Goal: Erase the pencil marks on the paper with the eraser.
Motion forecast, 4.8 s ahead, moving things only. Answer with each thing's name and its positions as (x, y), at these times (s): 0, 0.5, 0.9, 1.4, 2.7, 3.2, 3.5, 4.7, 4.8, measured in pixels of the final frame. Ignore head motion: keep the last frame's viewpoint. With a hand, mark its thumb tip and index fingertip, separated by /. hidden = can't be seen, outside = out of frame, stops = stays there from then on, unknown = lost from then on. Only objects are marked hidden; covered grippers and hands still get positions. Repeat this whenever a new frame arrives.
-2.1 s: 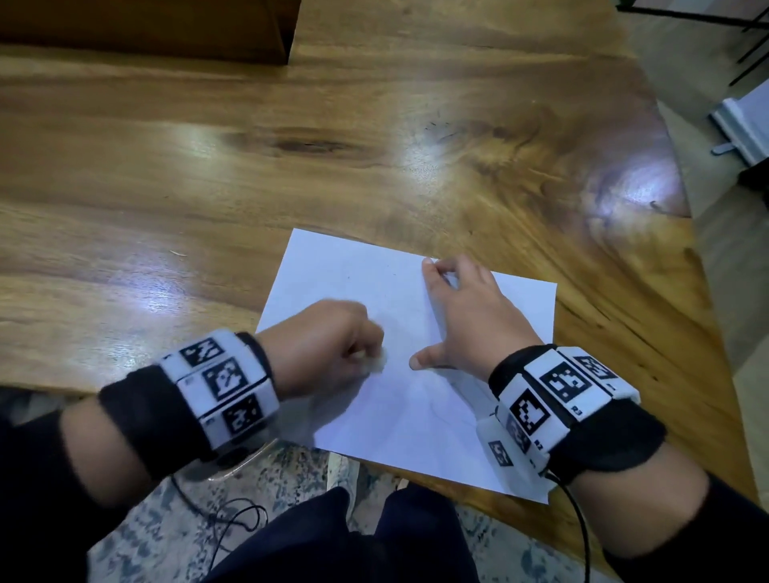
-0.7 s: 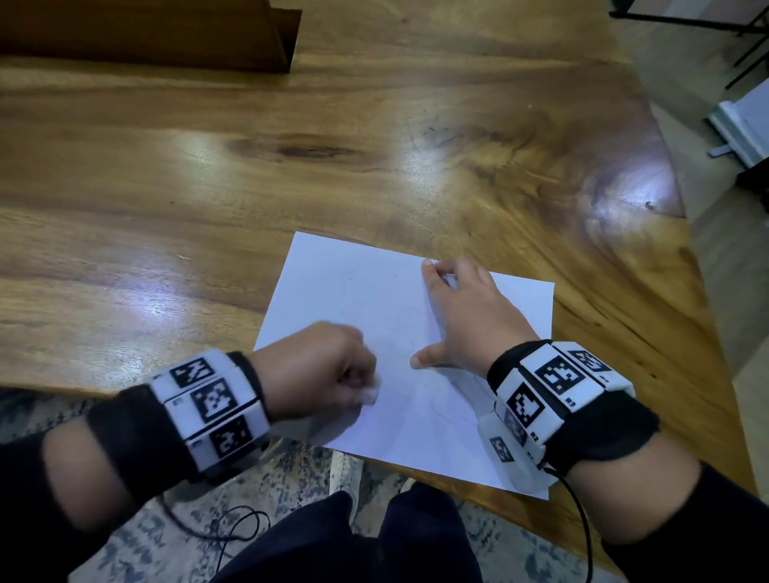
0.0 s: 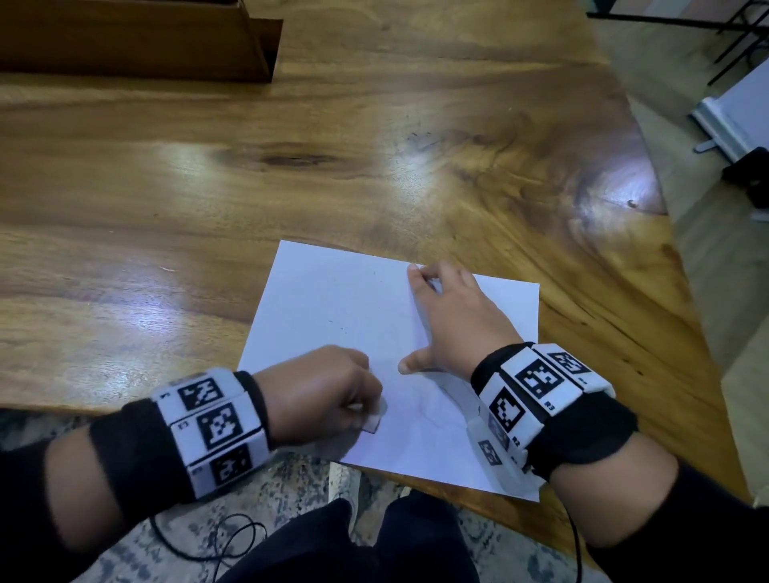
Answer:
small white eraser: (373, 420) (371, 379) (377, 375) (346, 347) (376, 323) (383, 308) (383, 341) (378, 365) (378, 381)
white sheet of paper: (387, 367) (387, 366) (388, 364) (385, 362) (372, 351) stops
left hand: (380, 412)/(378, 415) (375, 377)/(373, 377) (377, 372)/(379, 372) (354, 348)/(348, 355) (376, 318)/(377, 315) (383, 297)/(387, 293) (391, 335)/(389, 336) (386, 360)/(377, 362) (385, 378)/(375, 384)
right hand: (391, 363)/(407, 257) (392, 365)/(407, 259) (392, 365)/(408, 258) (409, 399)/(412, 274) (391, 389)/(403, 264) stops

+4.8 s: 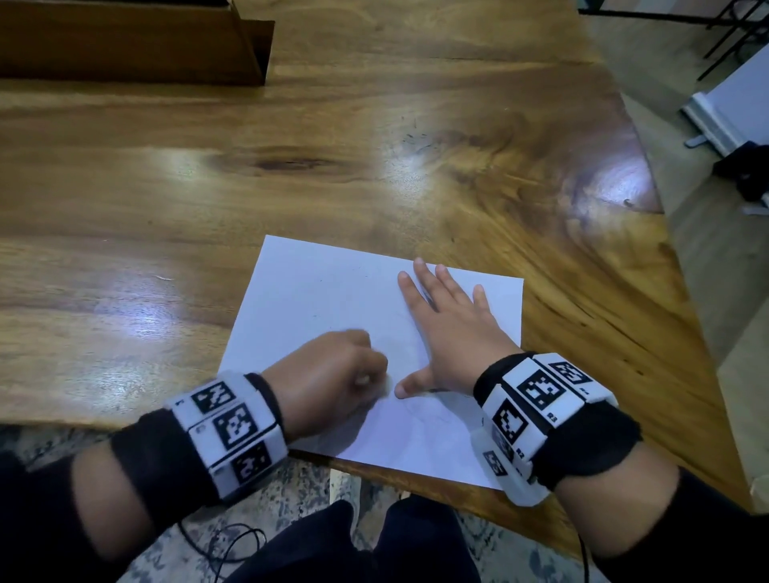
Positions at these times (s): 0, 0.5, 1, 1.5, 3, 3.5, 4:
small white eraser: (380, 387) (361, 419) (376, 359) (396, 309) (391, 286) (400, 348) (395, 372)
left hand: (387, 384)/(377, 391) (370, 413)/(367, 422) (379, 355)/(377, 354) (397, 305)/(400, 301) (393, 281)/(392, 274) (392, 337)/(393, 338) (389, 369)/(388, 370)

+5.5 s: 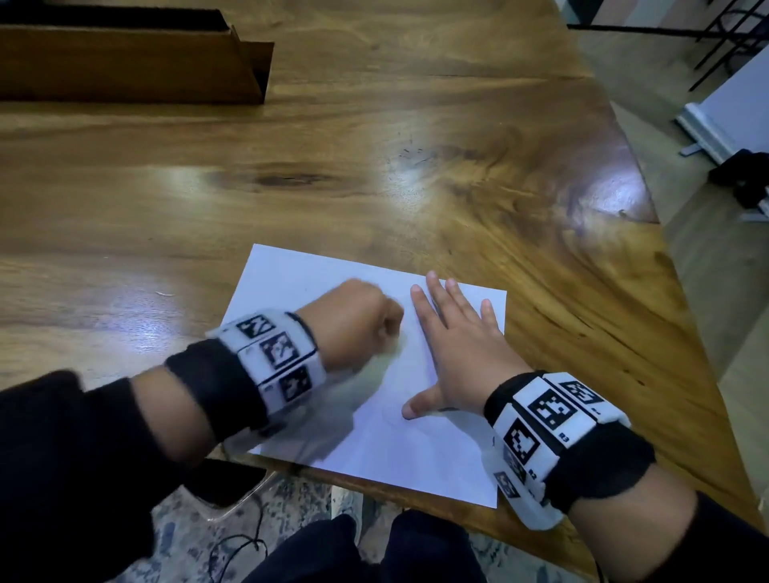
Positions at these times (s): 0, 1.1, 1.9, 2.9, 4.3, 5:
small white eraser: (392, 344) (387, 334) (403, 361) (387, 427) (401, 369) (338, 353)
white sheet of paper: (357, 368) (358, 368) (356, 367) (356, 367) (356, 366) (341, 359)
left hand: (389, 336)/(393, 333) (388, 330)/(387, 324) (399, 350)/(402, 353) (391, 434)/(373, 435) (395, 360)/(402, 362) (344, 352)/(347, 346)
right hand: (398, 416)/(415, 283) (411, 434)/(416, 286) (410, 433)/(416, 286) (410, 433)/(417, 284) (410, 432)/(417, 285) (393, 421)/(402, 276)

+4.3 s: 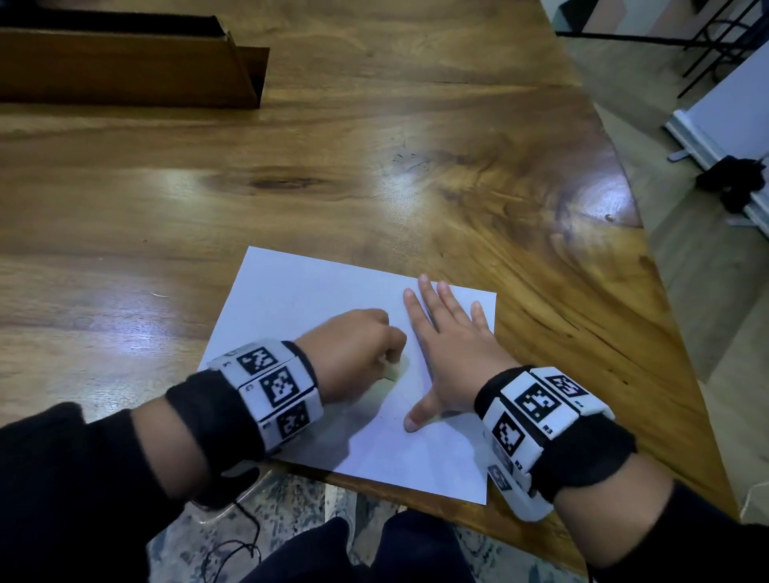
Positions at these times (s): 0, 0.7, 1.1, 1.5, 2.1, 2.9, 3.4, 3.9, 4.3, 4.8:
small white eraser: (393, 369) (331, 354) (360, 352) (376, 388) (380, 377) (388, 316) (387, 315) (388, 371) (387, 338) (373, 301)
white sheet of paper: (348, 367) (334, 360) (327, 355) stops
left hand: (386, 360)/(394, 363) (337, 352)/(340, 347) (364, 346)/(367, 335) (374, 376)/(376, 381) (379, 374)/(372, 379) (386, 309)/(389, 308) (387, 305)/(394, 302) (379, 360)/(384, 366) (385, 328)/(390, 331) (384, 296)/(385, 286)
right hand: (401, 431)/(409, 287) (385, 420)/(394, 279) (392, 421)/(405, 282) (393, 421)/(405, 281) stops

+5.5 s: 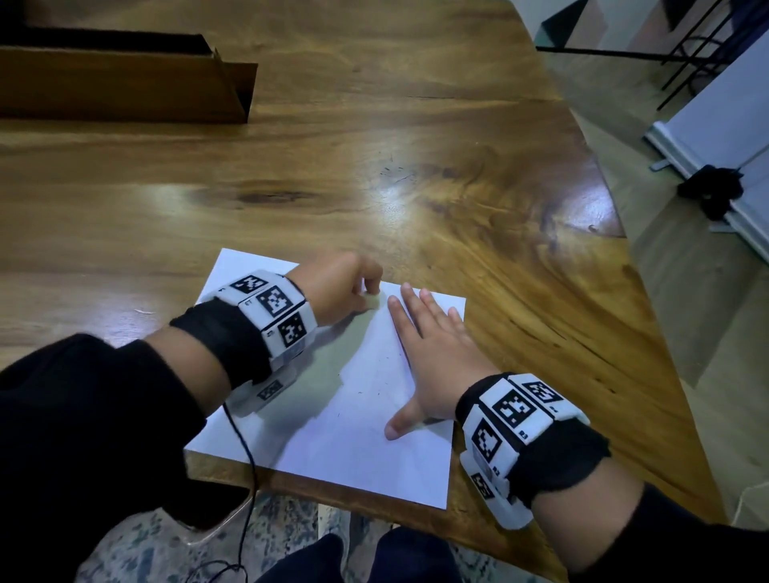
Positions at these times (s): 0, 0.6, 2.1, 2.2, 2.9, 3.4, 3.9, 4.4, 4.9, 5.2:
small white eraser: (371, 301) (374, 299) (388, 300) (385, 316) (373, 343) (384, 343) (383, 315) (389, 310) (373, 304) (361, 340)
left hand: (373, 301)/(371, 299) (377, 301)/(377, 294) (391, 299)/(393, 291) (391, 312)/(390, 306) (376, 335)/(379, 334) (381, 337)/(386, 333) (390, 312)/(389, 308) (388, 302)/(389, 299) (378, 299)/(372, 293) (361, 333)/(367, 327)
right hand: (382, 435)/(392, 289) (382, 435)/(391, 290) (384, 424)/(416, 289) (384, 424)/(415, 290) (384, 422)/(400, 289) (389, 420)/(398, 287) stops

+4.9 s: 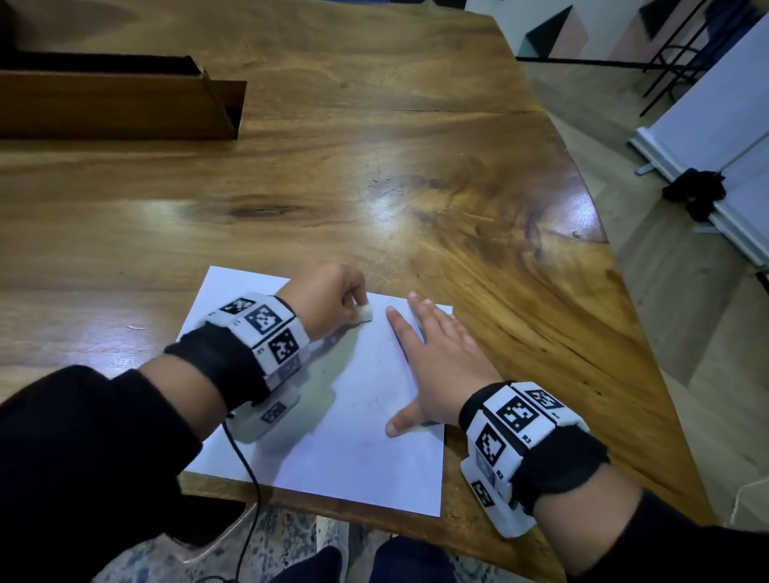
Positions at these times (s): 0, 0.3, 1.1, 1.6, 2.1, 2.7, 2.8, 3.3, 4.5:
small white eraser: (363, 314) (352, 350) (366, 403) (356, 421) (362, 377) (377, 376) (377, 384) (360, 429) (376, 398)
white sheet of paper: (303, 381) (303, 381) (306, 384) (304, 384) (309, 365) stops
left hand: (368, 310)/(362, 303) (352, 343)/(358, 337) (368, 393)/(372, 389) (362, 411)/(363, 409) (364, 374)/(365, 365) (377, 375)/(380, 376) (377, 372)/(376, 376) (367, 425)/(360, 424) (374, 389)/(381, 386)
right hand: (382, 427)/(390, 297) (382, 427)/(389, 298) (381, 429)/(389, 299) (380, 429)/(392, 308) (388, 455)/(404, 313) (388, 453)/(403, 312) (388, 454)/(403, 312) (390, 455)/(404, 315) (389, 423)/(416, 295)

